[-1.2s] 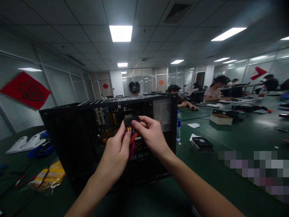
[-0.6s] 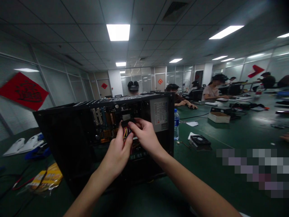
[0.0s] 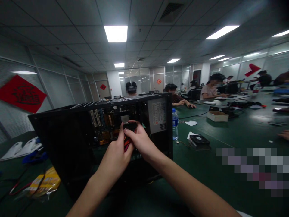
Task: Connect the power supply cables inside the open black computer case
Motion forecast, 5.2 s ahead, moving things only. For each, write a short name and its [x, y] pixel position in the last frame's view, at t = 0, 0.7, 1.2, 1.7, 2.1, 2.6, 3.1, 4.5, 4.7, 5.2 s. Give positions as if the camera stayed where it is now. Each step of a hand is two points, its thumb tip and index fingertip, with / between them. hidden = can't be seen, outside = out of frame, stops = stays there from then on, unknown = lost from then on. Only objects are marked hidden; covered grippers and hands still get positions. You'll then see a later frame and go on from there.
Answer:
multicolored power cable bundle with black connector: [128, 140] [130, 139] [131, 140] [129, 142] [128, 148] [131, 151] [130, 151] [128, 148] stops
left hand: [131, 141]/[122, 124] [129, 142]/[129, 141] [130, 137]/[132, 145] [127, 137]/[129, 148] [122, 143]/[121, 150] [125, 144]/[123, 151] [124, 143]/[124, 148] [124, 143]/[124, 150] [125, 143]/[124, 150] [124, 143]/[122, 147]
right hand: [125, 129]/[128, 122] [127, 127]/[131, 121] [127, 129]/[130, 122] [128, 132]/[127, 123] [130, 137]/[131, 125] [130, 144]/[132, 142] [131, 143]/[133, 142] [129, 140]/[128, 143] stops

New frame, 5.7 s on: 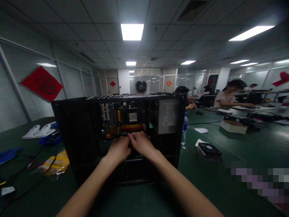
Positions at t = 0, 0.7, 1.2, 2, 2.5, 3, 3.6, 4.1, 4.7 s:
multicolored power cable bundle with black connector: [131, 148] [134, 150] [132, 150] [131, 135] [130, 140] [134, 126] [136, 139] [152, 123] [134, 131]
left hand: [128, 147]/[129, 145] [131, 146]/[132, 145] [133, 141]/[129, 147] [129, 133]/[125, 138] [125, 127]/[122, 140] [125, 123]/[127, 126] [131, 132]/[130, 126] [126, 123]/[132, 128] [123, 122]/[125, 120]
right hand: [128, 134]/[130, 143] [129, 134]/[130, 141] [136, 155]/[139, 154] [132, 124]/[129, 125] [124, 147]/[121, 142] [148, 121]/[142, 125] [134, 152]/[134, 157] [151, 114]/[146, 127] [129, 131]/[128, 140]

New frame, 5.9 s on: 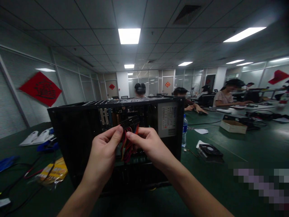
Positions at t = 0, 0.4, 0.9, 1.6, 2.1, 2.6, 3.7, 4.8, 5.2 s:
multicolored power cable bundle with black connector: [128, 139] [128, 138] [129, 140] [131, 144] [135, 151] [135, 149] [135, 150] [133, 150] [133, 148]
left hand: [125, 128]/[128, 127] [124, 129]/[125, 127] [126, 128]/[123, 126] [129, 142]/[128, 151] [130, 145]/[128, 152] [131, 143]/[130, 150] [130, 143]/[129, 146] stops
right hand: [125, 134]/[125, 142] [126, 133]/[125, 141] [126, 132]/[126, 136] [137, 136]/[136, 137] [138, 141]/[139, 145] [136, 142]/[138, 146] [135, 142]/[138, 148] [133, 142]/[134, 146] [136, 143]/[135, 144]

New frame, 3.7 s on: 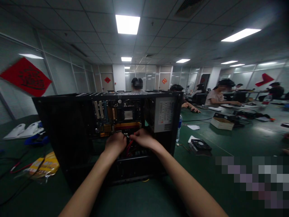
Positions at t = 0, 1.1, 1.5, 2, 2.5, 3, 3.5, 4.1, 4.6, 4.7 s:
multicolored power cable bundle with black connector: [130, 144] [128, 144] [128, 142] [129, 140] hidden hidden hidden [125, 149] [125, 143] [124, 140]
left hand: [125, 137]/[124, 141] [126, 139]/[125, 143] [126, 138]/[124, 142] [126, 137]/[123, 138] [124, 141]/[126, 141] [123, 143]/[126, 144] [128, 143]/[134, 142] [126, 136]/[122, 140] [128, 146]/[127, 147] [129, 148]/[127, 144]
right hand: [130, 137]/[133, 142] [128, 137]/[130, 141] [131, 138]/[130, 139] [129, 135]/[130, 141] [120, 140]/[119, 145] [121, 137]/[124, 148] [120, 137]/[125, 148] [137, 152]/[136, 152] [131, 142]/[123, 140] [131, 136]/[123, 132]

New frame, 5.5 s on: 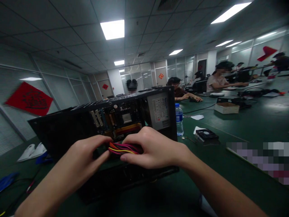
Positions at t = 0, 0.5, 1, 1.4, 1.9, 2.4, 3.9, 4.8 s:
multicolored power cable bundle with black connector: [123, 148] [126, 130] [122, 131] [119, 135] [120, 138] [120, 139] [131, 147] [129, 146]
left hand: [112, 153]/[114, 143] [117, 139]/[113, 132] [113, 130]/[113, 120] [116, 129]/[112, 119] [120, 129]/[116, 121] [119, 129]/[117, 120] [127, 145]/[126, 147] [125, 143]/[125, 142]
right hand: [121, 161]/[124, 153] [123, 129]/[126, 138] [122, 131]/[119, 139] [117, 136]/[115, 144] [120, 138]/[124, 148] [128, 133]/[121, 129] [143, 140]/[139, 139] [138, 139]/[134, 140]

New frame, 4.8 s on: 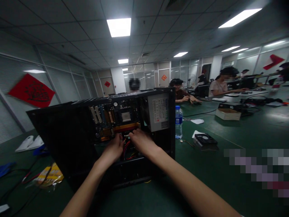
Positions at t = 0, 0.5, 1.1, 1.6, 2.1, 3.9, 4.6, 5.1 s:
multicolored power cable bundle with black connector: [126, 145] [125, 145] [126, 145] [126, 141] [128, 141] [119, 141] [120, 144] [123, 151]
left hand: [123, 141]/[123, 140] [125, 141]/[126, 142] [124, 141]/[127, 144] [126, 140]/[125, 142] [128, 143]/[126, 140] [121, 137]/[118, 141] [117, 134]/[114, 149] [124, 139]/[118, 152]
right hand: [135, 139]/[132, 139] [131, 137]/[130, 137] [129, 136]/[129, 136] [128, 135]/[128, 135] [130, 145]/[133, 147] [121, 143]/[118, 140] [115, 153]/[124, 157] [118, 163]/[132, 163]

